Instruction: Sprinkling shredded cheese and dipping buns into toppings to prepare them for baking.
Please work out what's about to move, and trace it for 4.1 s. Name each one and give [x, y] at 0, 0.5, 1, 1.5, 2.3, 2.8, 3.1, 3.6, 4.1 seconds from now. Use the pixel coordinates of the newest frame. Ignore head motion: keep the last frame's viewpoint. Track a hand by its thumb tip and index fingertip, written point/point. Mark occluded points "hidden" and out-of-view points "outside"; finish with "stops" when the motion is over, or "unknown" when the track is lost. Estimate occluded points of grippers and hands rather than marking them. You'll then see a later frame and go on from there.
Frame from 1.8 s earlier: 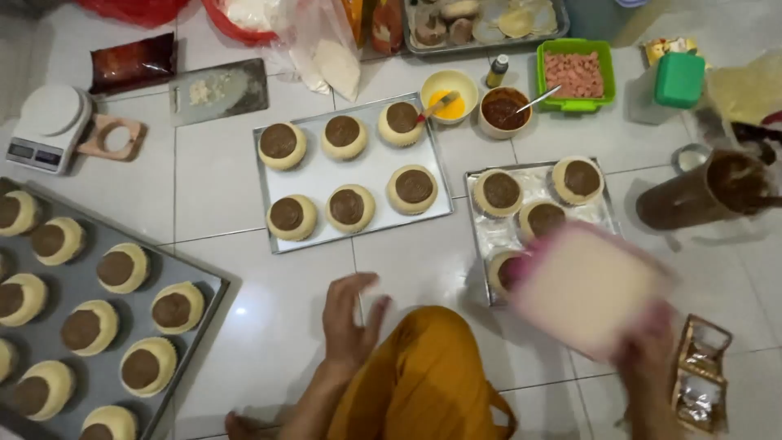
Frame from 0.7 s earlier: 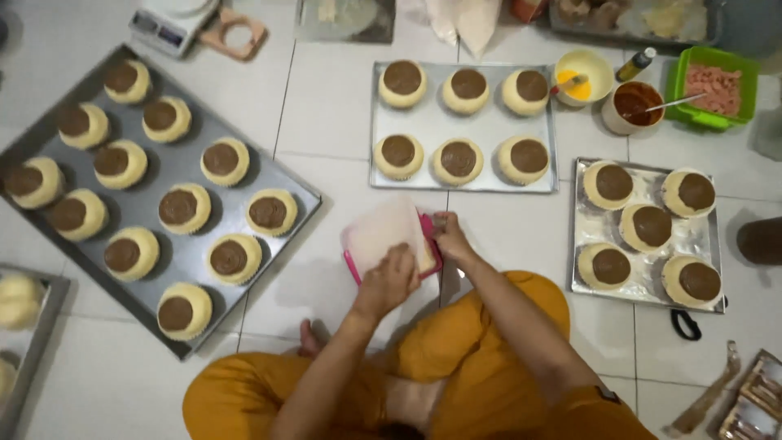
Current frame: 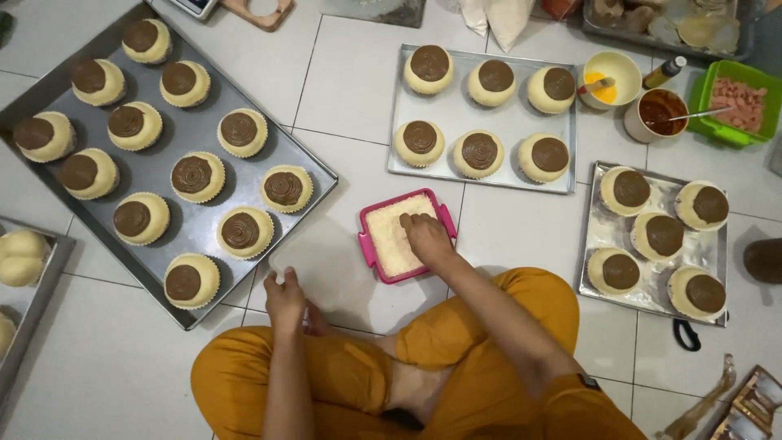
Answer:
pink container of shredded cheese: [406, 236] [406, 236] [406, 236] [406, 236] [406, 236] [407, 228] [400, 230] [400, 221] [404, 222]
left hand: [287, 268]/[273, 275] [398, 302]/[364, 281] [422, 308]/[372, 283] [422, 306]/[372, 284] [392, 295]/[370, 274] [364, 228]/[352, 216] [366, 231]/[357, 222] stops
right hand: [412, 233]/[406, 225] [414, 219]/[410, 214] [426, 125]/[427, 125] [426, 130]/[423, 126] [534, 149]/[534, 132] [516, 165]/[515, 156] [498, 136]/[498, 130] [486, 141]/[481, 139] [516, 139]/[512, 131]

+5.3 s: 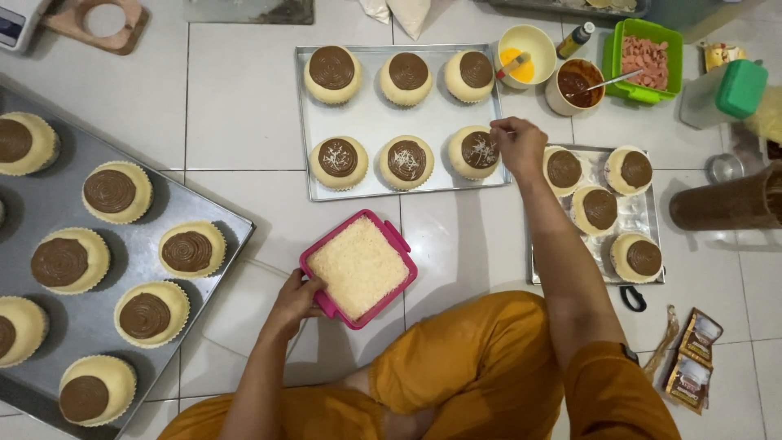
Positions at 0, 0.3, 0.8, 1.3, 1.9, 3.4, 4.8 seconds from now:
pink container of shredded cheese: [358, 268] [357, 269] [370, 369] outside [312, 322] [244, 195] [355, 245]
left hand: [326, 283]/[313, 272] [322, 278]/[312, 268] [315, 337]/[309, 321] [276, 414]/[274, 385] [284, 319]/[290, 294] [221, 281]/[211, 257] [370, 318]/[375, 310]
right hand: [498, 135]/[490, 126] [493, 132]/[489, 113] [364, 323]/[367, 317] [354, 406]/[358, 399] [336, 318]/[320, 318] [326, 78]/[307, 75] [473, 112]/[476, 95]

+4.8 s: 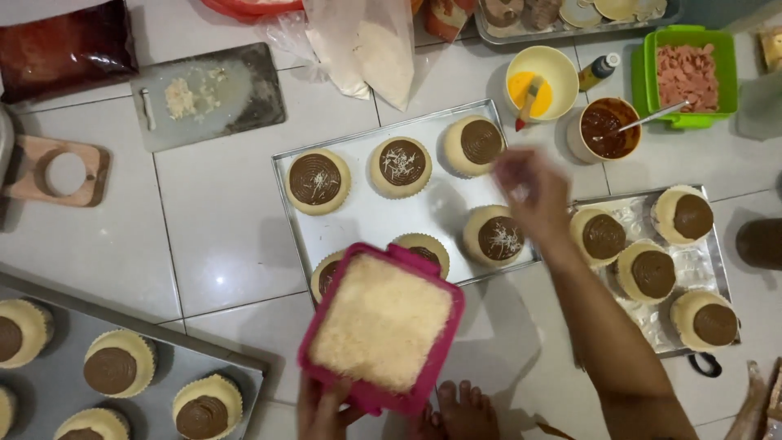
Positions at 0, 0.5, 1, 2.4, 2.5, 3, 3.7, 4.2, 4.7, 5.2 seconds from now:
pink container of shredded cheese: [381, 328] [425, 325] [427, 320] [422, 326] [420, 330] [427, 359] [405, 385] [392, 394] [401, 394] [408, 384]
left hand: [410, 393]/[413, 379] [391, 370]/[384, 341] [387, 368]/[380, 340] [382, 377]/[377, 344] [380, 381]/[371, 349] [390, 404]/[384, 375] [372, 427]/[369, 400] [356, 439]/[353, 411] [364, 432]/[363, 406] [367, 426]/[364, 396]
right hand: [496, 178]/[498, 158] [426, 318]/[407, 308] [418, 327]/[411, 322] [508, 148]/[497, 144] [511, 143]/[502, 140] [427, 364]/[413, 352] [397, 383]/[390, 378] [342, 278]/[337, 274] [383, 374]/[373, 362] [411, 411]/[399, 399]

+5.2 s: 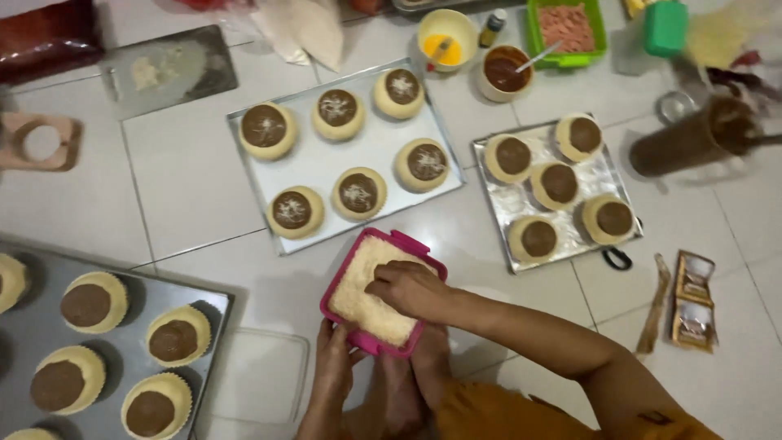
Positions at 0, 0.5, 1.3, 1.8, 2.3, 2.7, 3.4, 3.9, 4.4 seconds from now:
pink container of shredded cheese: [381, 292] [419, 265] [454, 258] [448, 270] [447, 259] [442, 259] [467, 241] [475, 239] [465, 244]
left hand: [349, 325]/[345, 309] [382, 287]/[368, 271] [416, 267]/[414, 266] [412, 283]/[404, 268] [412, 273]/[403, 266] [406, 275]/[404, 264] [427, 255]/[426, 249] [451, 248]/[427, 236] [424, 258]/[425, 251]
right hand: [382, 297]/[372, 290] [477, 244]/[469, 228] [532, 151]/[529, 144] [516, 152]/[512, 145] [558, 131]/[553, 124] [594, 123]/[595, 119] [548, 175]/[527, 160] [492, 230]/[482, 222] [584, 171]/[579, 165]

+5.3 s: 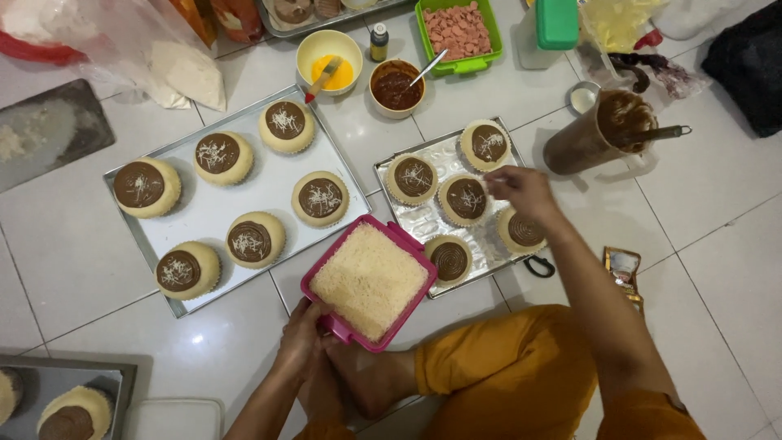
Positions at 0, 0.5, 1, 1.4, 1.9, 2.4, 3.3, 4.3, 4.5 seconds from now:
right hand: [492, 187]/[488, 179] [542, 220]/[537, 211] [549, 216]/[542, 208] [483, 240]/[476, 227] [469, 256]/[457, 248] [426, 272]/[416, 265] [369, 296]/[359, 291] [424, 167]/[422, 164] [429, 174]/[429, 169]

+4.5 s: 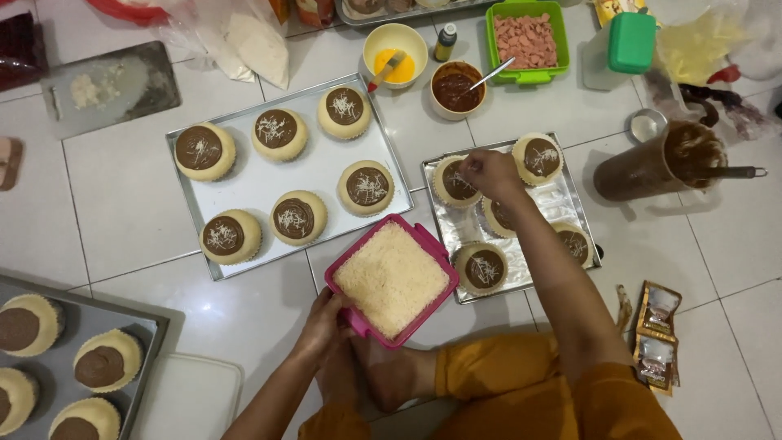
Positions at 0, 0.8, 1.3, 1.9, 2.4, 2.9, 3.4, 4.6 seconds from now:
pink container of shredded cheese: [392, 279] [383, 281] [388, 282] [389, 280] [331, 282] outside outside [199, 401]
left hand: [346, 299]/[353, 289] [338, 304]/[345, 294] [342, 302]/[350, 295] [343, 301]/[351, 293] [280, 319]/[283, 295] outside outside outside/[160, 408]
right hand: [465, 176]/[465, 171] [510, 203]/[507, 197] [515, 203]/[511, 193] [445, 233]/[434, 229] [331, 278]/[324, 271] [89, 416]/[64, 413] outside [125, 379]/[122, 378]

